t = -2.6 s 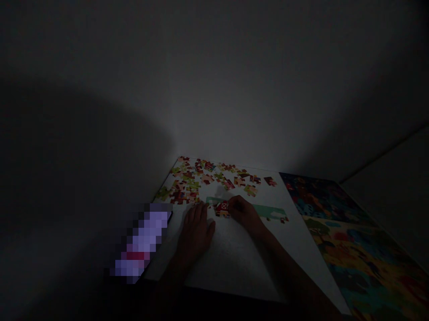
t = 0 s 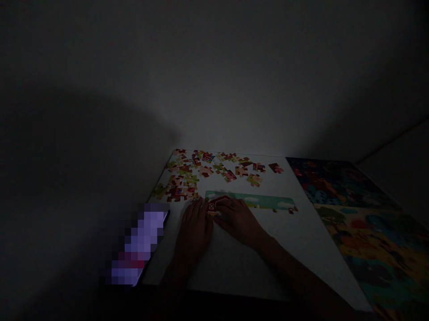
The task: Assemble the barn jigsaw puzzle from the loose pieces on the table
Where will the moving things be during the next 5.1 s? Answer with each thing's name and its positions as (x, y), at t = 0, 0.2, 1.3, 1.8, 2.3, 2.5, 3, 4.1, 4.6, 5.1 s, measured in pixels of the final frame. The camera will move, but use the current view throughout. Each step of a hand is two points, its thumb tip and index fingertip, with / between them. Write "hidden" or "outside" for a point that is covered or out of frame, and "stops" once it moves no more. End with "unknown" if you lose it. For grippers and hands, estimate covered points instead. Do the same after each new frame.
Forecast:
left hand: (207, 217)/(208, 202) (207, 217)/(208, 202) (213, 219)/(216, 205) (215, 218)/(217, 205) (215, 219)/(217, 206) (215, 219)/(217, 206) (211, 218)/(213, 203) (210, 215)/(209, 201) stops
right hand: (215, 219)/(213, 211) (215, 219)/(213, 211) (229, 207)/(222, 198) stops

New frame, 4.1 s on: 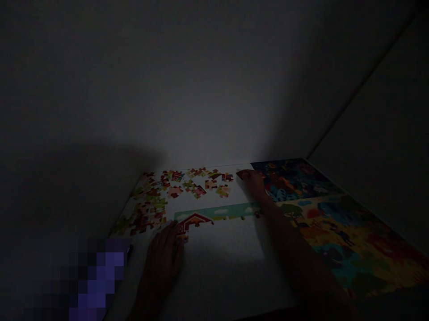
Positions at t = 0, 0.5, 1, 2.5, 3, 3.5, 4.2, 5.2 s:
red barn-door puzzle piece with white stripe: (227, 177) (227, 177) (227, 177) (232, 176) (232, 175) (231, 179) (228, 183) (213, 197)
left hand: (179, 242)/(179, 225) (178, 239)/(178, 224) (172, 239)/(176, 223) (170, 245)/(181, 227) (171, 244)/(181, 228) (165, 246)/(176, 230) (168, 250)/(175, 233) (171, 253)/(180, 238)

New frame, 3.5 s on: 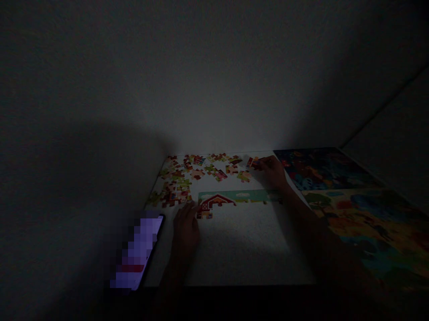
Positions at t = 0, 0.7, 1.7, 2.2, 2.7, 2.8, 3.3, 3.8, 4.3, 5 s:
red barn-door puzzle piece with white stripe: (253, 163) (249, 167) (234, 180) (223, 192) (218, 203) (217, 206) (213, 213) (211, 216) (209, 218) (205, 218)
left hand: (191, 218)/(199, 207) (194, 222)/(199, 209) (197, 224)/(203, 214) (197, 224)/(203, 214) (198, 224)/(201, 210) (198, 224)/(201, 211) (199, 224)/(203, 211) (199, 224)/(203, 210) (199, 225)/(204, 213) (194, 222)/(199, 212)
right hand: (258, 161)/(262, 163) (254, 164)/(257, 164) (240, 177)/(242, 177) (230, 187)/(231, 187) (222, 199)/(224, 198) (220, 202)/(221, 201) (219, 208)/(214, 206) (217, 212)/(208, 209) (217, 213)/(210, 212) (216, 226)/(207, 221)

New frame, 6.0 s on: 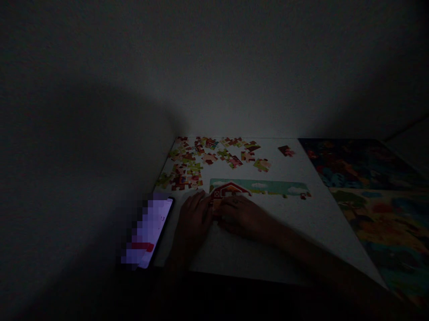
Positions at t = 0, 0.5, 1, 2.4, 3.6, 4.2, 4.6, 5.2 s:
left hand: (209, 209)/(211, 197) (209, 209)/(213, 196) (209, 210)/(214, 200) (211, 213)/(218, 203) (200, 213)/(211, 205) (197, 215)/(209, 213) (200, 215)/(211, 213) (208, 215)/(219, 211)
right hand: (221, 224)/(215, 213) (227, 209)/(221, 210) (221, 228)/(214, 205) (230, 207)/(221, 207) (225, 211)/(217, 211) (225, 211)/(218, 210) (265, 169)/(260, 168) (296, 161)/(292, 159)

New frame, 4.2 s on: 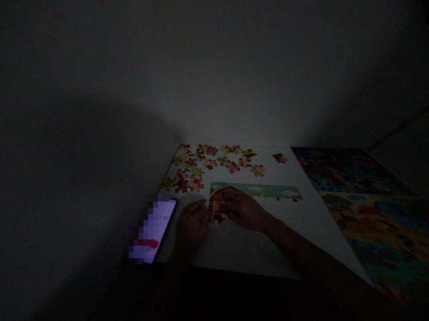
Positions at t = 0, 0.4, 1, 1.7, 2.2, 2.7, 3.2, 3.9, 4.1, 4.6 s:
left hand: (199, 216)/(210, 214) (201, 215)/(211, 214) (208, 215)/(218, 212) (209, 212)/(216, 204) (209, 211)/(215, 202) (207, 211)/(214, 203) (208, 211)/(214, 203) (207, 210)/(213, 202) (210, 206)/(215, 197) (212, 167)/(216, 164)
right hand: (225, 211)/(218, 210) (260, 174)/(256, 173) (289, 167)/(285, 165) (283, 158)/(285, 161) (284, 160)/(286, 162) (288, 164)/(286, 160) (286, 165)/(285, 161) (265, 166)/(262, 164) (258, 169)/(258, 165) (258, 171)/(258, 165)

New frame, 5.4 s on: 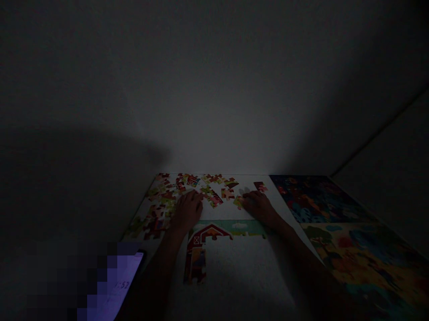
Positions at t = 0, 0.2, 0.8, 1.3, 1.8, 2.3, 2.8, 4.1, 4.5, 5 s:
brown and green puzzle piece: (231, 184) (232, 184) (231, 184) (239, 184) (240, 184) (240, 184) (239, 184) (239, 181) (244, 185) (244, 185)
red patterned puzzle piece: hidden hidden (192, 180) (192, 180) (198, 180) (212, 186) (223, 191) (223, 191) (225, 192) (231, 189)
left hand: (199, 203)/(203, 197) (199, 203)/(205, 198) (200, 205)/(204, 198) (198, 201)/(202, 196) (202, 193)/(202, 187) (208, 199)/(216, 192) (202, 194)/(207, 189) (199, 194)/(204, 189) (196, 195)/(204, 189) (190, 195)/(198, 182)
right hand: (244, 201)/(242, 197) (242, 190)/(237, 185) (229, 189)/(227, 183) (238, 186)/(236, 186) (238, 185)/(237, 185) (237, 185)/(237, 184) (238, 186)/(237, 185) (238, 184)/(235, 181) (221, 201)/(222, 194) (227, 198)/(227, 191)

